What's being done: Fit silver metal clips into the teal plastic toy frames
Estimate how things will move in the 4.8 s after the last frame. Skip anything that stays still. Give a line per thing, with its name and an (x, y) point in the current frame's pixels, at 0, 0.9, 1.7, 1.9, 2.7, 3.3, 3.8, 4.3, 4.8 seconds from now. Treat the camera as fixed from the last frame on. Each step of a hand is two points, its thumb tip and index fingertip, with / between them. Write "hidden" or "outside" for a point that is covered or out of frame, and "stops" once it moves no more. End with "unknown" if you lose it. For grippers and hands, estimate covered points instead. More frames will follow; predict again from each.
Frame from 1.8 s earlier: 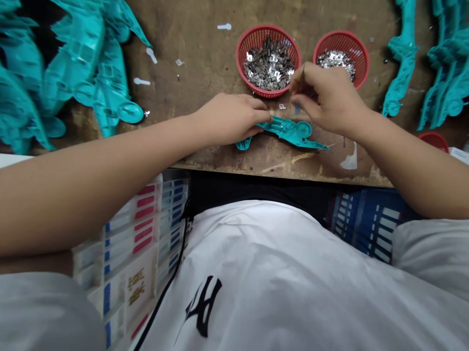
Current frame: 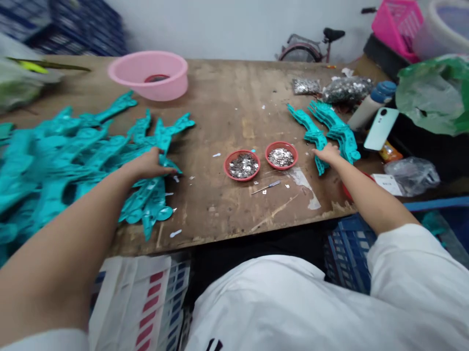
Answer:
teal plastic toy frame: (163, 146) (234, 167) (261, 200) (260, 202) (260, 201) (255, 201) stops
left hand: (183, 169)/(163, 156) (236, 180)/(225, 150) (251, 234)/(268, 213) (249, 229)/(266, 214) (250, 224)/(266, 216) (246, 222)/(260, 219) (243, 180)/(245, 172) (249, 184)/(253, 177) (241, 180)/(243, 176)
right hand: (314, 150)/(329, 144) (261, 176)/(253, 171) (258, 163)/(255, 166) (252, 164)/(251, 168) (250, 164)/(251, 167) (253, 156)/(263, 154) (278, 194)/(282, 190) (280, 194)/(279, 197) (278, 187)/(281, 186)

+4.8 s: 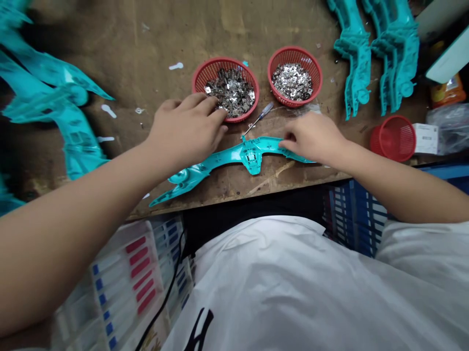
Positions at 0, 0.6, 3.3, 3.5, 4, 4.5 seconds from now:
teal plastic toy frame: (251, 153) (252, 153) (248, 153) (236, 157) stops
small red basket of bright silver clips: (295, 76) (290, 105) (288, 113) stops
red basket of darker metal clips: (226, 90) (226, 98) (232, 106) stops
left hand: (227, 121)/(228, 114) (231, 132)/(227, 133) (248, 155)/(246, 156) (243, 137)/(245, 127) (239, 148)/(249, 128) (244, 153)/(252, 127)
right hand: (282, 135)/(286, 134) (286, 115)/(288, 120) (269, 144)/(264, 152) (267, 143)/(262, 152) (264, 146)/(260, 156) (264, 146)/(259, 155)

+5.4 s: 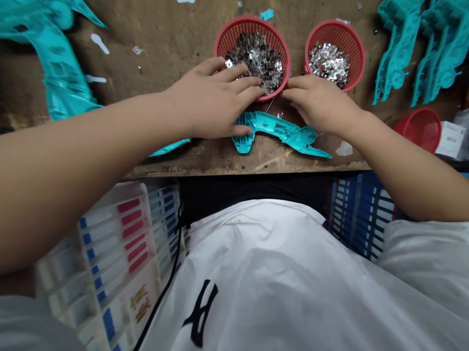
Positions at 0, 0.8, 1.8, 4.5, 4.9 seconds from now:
small screwdriver: (271, 103) (271, 103) (277, 112) (302, 86) (281, 111)
left hand: (258, 126)/(266, 87) (254, 128)/(274, 128) (261, 115)/(258, 109) unknown
right hand: (286, 107)/(267, 106) (284, 104)/(269, 94) (286, 113)/(273, 115) (296, 108)/(285, 95) (286, 132)/(285, 123)

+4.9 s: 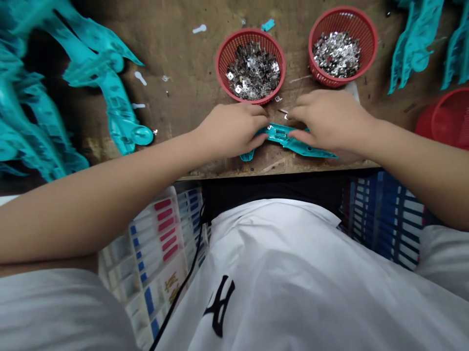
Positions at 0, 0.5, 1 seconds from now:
teal plastic toy frame: (258, 138) (269, 142) (266, 145)
right hand: (292, 133)/(291, 123) (282, 138)/(289, 145) (284, 139)/(284, 148)

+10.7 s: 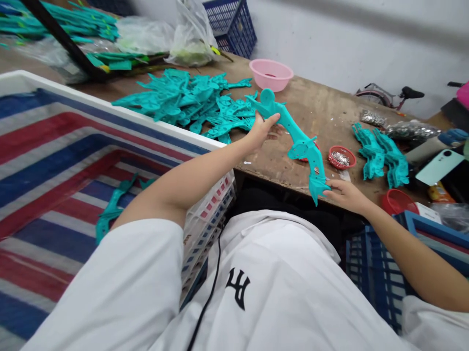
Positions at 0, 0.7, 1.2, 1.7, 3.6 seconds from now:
teal plastic toy frame: (299, 144) (294, 145) (298, 140) (295, 139) outside
left hand: (283, 112)/(272, 113) (300, 138)/(298, 128) (302, 159)/(299, 155) (307, 154)/(300, 148) (217, 4)/(229, 4)
right hand: (322, 191)/(321, 192) (316, 196)/(316, 197) (331, 179)/(328, 182) (320, 188)/(321, 188) (339, 175)/(356, 163)

